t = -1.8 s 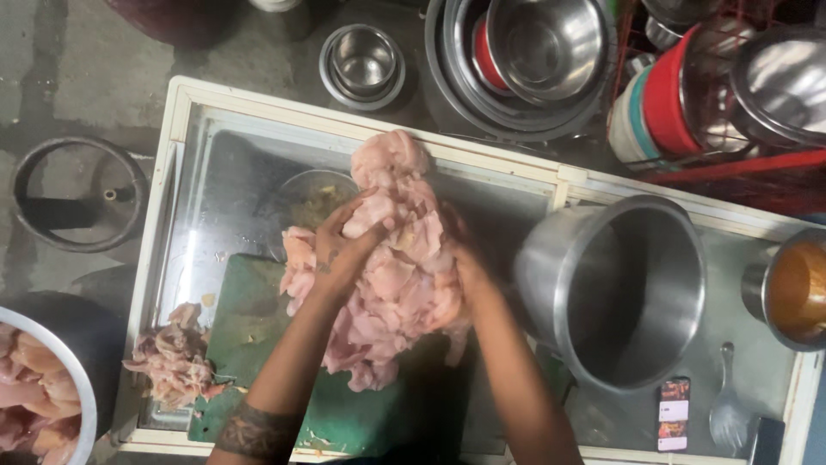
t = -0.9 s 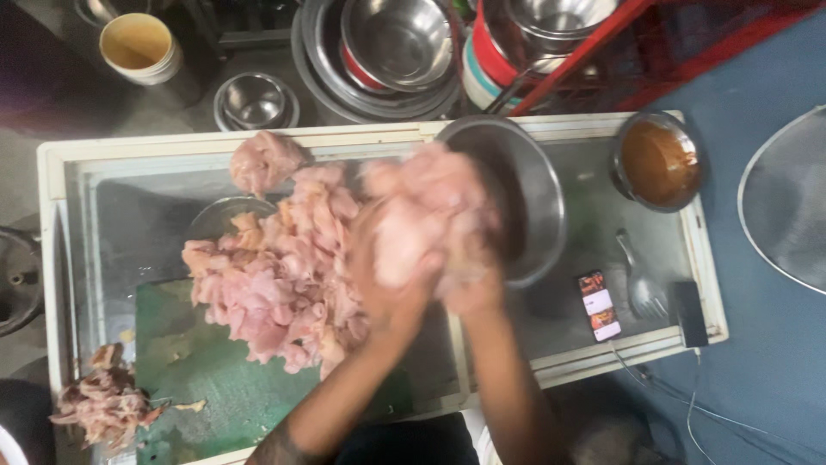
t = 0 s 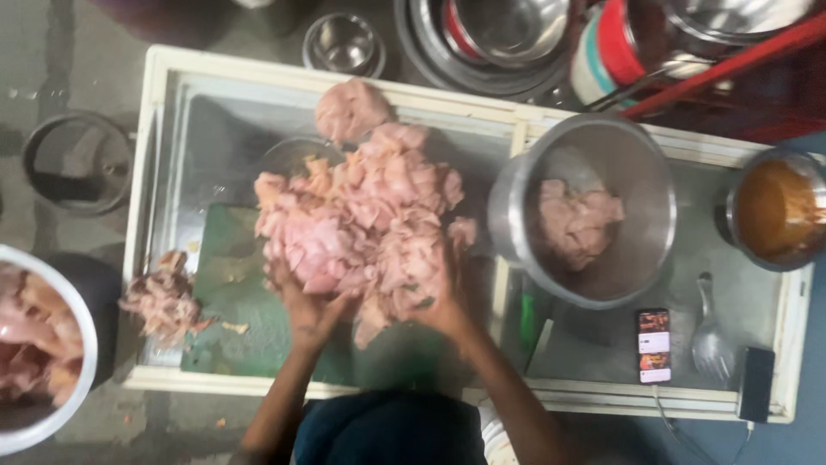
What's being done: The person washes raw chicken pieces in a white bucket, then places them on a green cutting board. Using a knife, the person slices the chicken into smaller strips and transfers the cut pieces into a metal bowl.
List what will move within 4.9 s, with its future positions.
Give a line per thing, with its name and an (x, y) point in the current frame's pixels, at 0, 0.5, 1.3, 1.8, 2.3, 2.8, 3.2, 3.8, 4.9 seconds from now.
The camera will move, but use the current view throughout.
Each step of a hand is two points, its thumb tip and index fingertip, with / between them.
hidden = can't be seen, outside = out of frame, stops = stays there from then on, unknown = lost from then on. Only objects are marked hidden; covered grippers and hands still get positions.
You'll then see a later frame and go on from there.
handful of sliced chicken: (355, 258) (351, 261) (541, 216) (577, 197) (577, 197) (577, 197) (577, 197) (577, 197) hidden
handful of sliced chicken: (387, 178) (387, 178) (387, 178) (387, 178) (387, 178) (387, 178) (344, 165) (323, 178) (579, 175)
left hand: (351, 291)/(276, 253) (350, 283)/(311, 239) (555, 278)/(530, 209) (415, 324)/(393, 274) (395, 301)/(342, 253) (357, 285)/(294, 214) (320, 194)/(285, 156) (312, 183)/(288, 150) (539, 221)/(537, 171)
right hand: (400, 315)/(444, 246) (370, 298)/(369, 226) (531, 262)/(571, 229) (531, 310)/(537, 293) (462, 261)/(472, 244) (453, 191)/(465, 170) (401, 210)/(405, 132) (374, 238)/(380, 179) (549, 219)/(554, 189)

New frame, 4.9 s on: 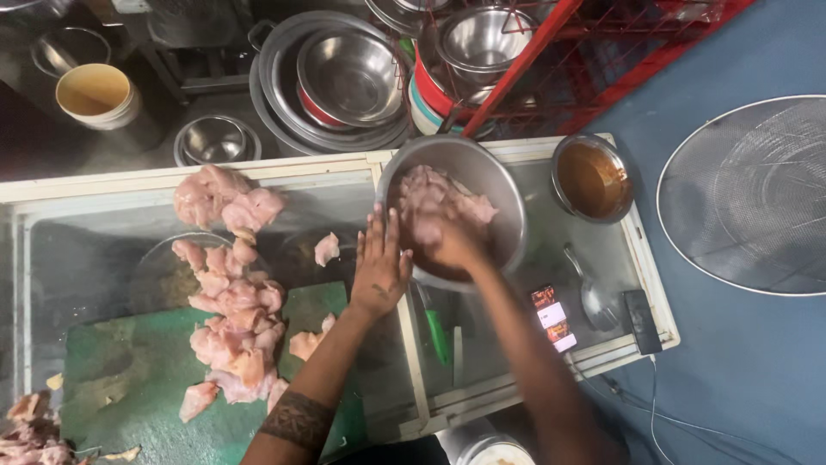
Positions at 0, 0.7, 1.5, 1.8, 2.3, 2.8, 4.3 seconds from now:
deep steel pot: (452, 211) (452, 211) (452, 211) (452, 211) (452, 211) (452, 211) (450, 193)
handful of sliced chicken: (239, 329) (239, 329) (229, 312) (208, 265) (200, 232) (207, 239) (440, 192)
left hand: (409, 253)/(391, 211) (390, 224)/(377, 201) (267, 344)/(188, 333) (242, 297)/(176, 256) (210, 228)/(145, 181) (190, 286)/(145, 217) (405, 222)/(381, 196)
right hand: (431, 246)/(426, 219) (406, 228)/(404, 214) (273, 372)/(262, 295) (242, 316)/(225, 240) (236, 236)/(229, 157) (274, 267)/(243, 197) (442, 195)/(444, 176)

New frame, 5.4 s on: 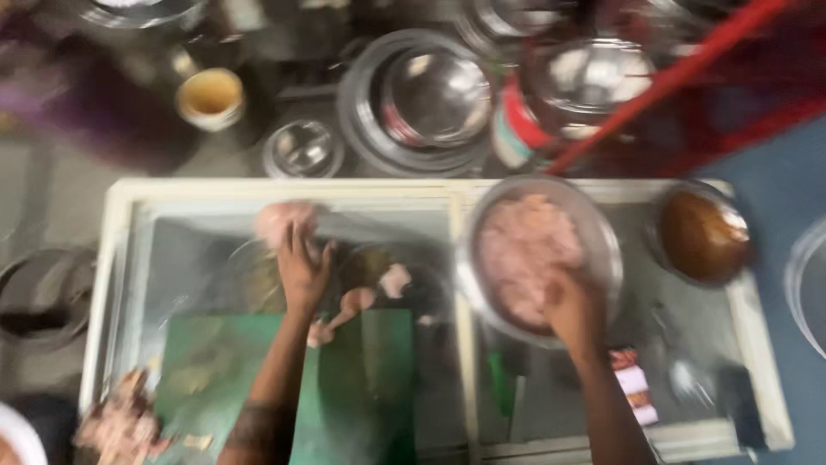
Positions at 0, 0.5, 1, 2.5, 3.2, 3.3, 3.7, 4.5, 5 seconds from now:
deep steel pot: (539, 261) (532, 256) (532, 256) (532, 256) (532, 256) (534, 253) (539, 252) (517, 211) (517, 211)
green-handled knife: (498, 371) (498, 371) (498, 371) (498, 371) (498, 371) (498, 371) (498, 371) (498, 371) (432, 342)
lump of raw chicken: (284, 222) (307, 266) (281, 289) hidden hidden hidden hidden hidden hidden
left hand: (331, 244)/(301, 217) (316, 273)/(306, 242) (294, 283)/(283, 254) (516, 282)/(521, 254) (496, 313)/(470, 264) (503, 316)/(467, 268) (510, 308)/(462, 264) (377, 413)/(356, 382) outside
right hand: (519, 289)/(516, 271) (314, 358)/(314, 296) (309, 323)/(297, 312) (531, 293)/(543, 267) (522, 307)/(519, 304) (542, 298)/(537, 295) (564, 263)/(562, 248) (507, 423)/(519, 400) (429, 391)/(450, 366)

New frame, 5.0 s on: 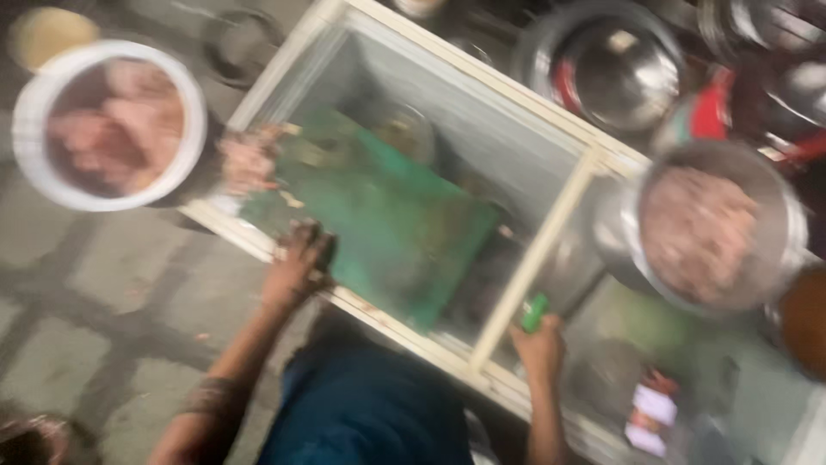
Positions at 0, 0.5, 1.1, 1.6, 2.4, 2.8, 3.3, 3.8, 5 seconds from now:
green-handled knife: (542, 300) (518, 296) (501, 281) (507, 288) (496, 264) (490, 252) (471, 216) (483, 220) (512, 246)
left hand: (330, 289)/(328, 237) (340, 265)/(355, 230) (357, 260)/(381, 220) (337, 184)/(313, 145) (205, 137)/(167, 109) (197, 136)/(168, 104) (228, 183)/(216, 186) (245, 178)/(225, 153) (137, 107)/(135, 98)
right hand: (513, 330)/(543, 326) (471, 318)/(491, 317) (452, 300)/(480, 312) (455, 316)/(485, 315) (471, 264)/(488, 270) (437, 253)/(452, 259) (411, 245)/(425, 250) (425, 257)/(439, 254) (446, 273)/(458, 269)

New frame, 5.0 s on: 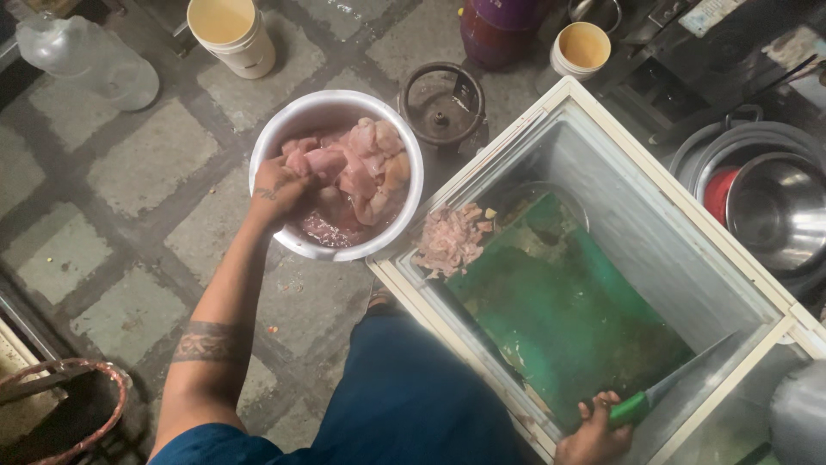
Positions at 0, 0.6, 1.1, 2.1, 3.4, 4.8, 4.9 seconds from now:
green-handled knife: (666, 384) (632, 399) (647, 414) (646, 382) (634, 399) (650, 364) (654, 360)
pink chicken fillet: (310, 163) (467, 170) (544, 150) stops
pink chicken fillet: hidden hidden hidden hidden (315, 160) (547, 186) (547, 186)
left hand: (321, 173)/(313, 156) (454, 174)/(456, 178) (483, 186)/(484, 172) (365, 234)/(326, 213) (338, 178)/(326, 165) (375, 214)/(370, 221) (375, 209)/(371, 217)
right hand: (598, 399)/(611, 396) (586, 403)/(597, 404) (585, 419)/(594, 419) (584, 393)/(600, 394) (582, 404)/(597, 406) (584, 388)/(600, 388) (584, 384)/(597, 384)

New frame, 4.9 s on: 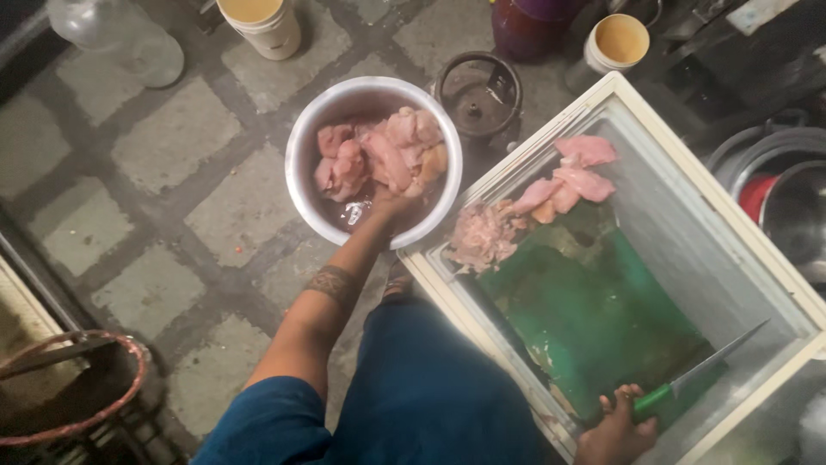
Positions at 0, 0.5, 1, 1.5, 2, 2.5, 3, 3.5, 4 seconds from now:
green-handled knife: (697, 371) (686, 386) (684, 385) (685, 397) (682, 382) (667, 419) (655, 398) (671, 393) (661, 425)
raw chicken piece: hidden hidden hidden hidden (392, 179) (570, 183) (575, 178) stops
left hand: (410, 205)/(406, 212) (417, 206)/(411, 211) (422, 200)/(411, 197) (396, 197)/(387, 213) (397, 186)/(397, 195) (553, 200)/(542, 201) (416, 216)/(408, 211) (430, 205)/(424, 201) (382, 195)/(381, 187)
right hand: (620, 391)/(633, 392) (617, 404)/(627, 405) (615, 399)/(627, 400) (617, 408)/(630, 410) (613, 397)/(627, 399) (612, 421)/(621, 422) (599, 408)/(608, 409) (605, 408)/(619, 409) (610, 418)/(619, 418)

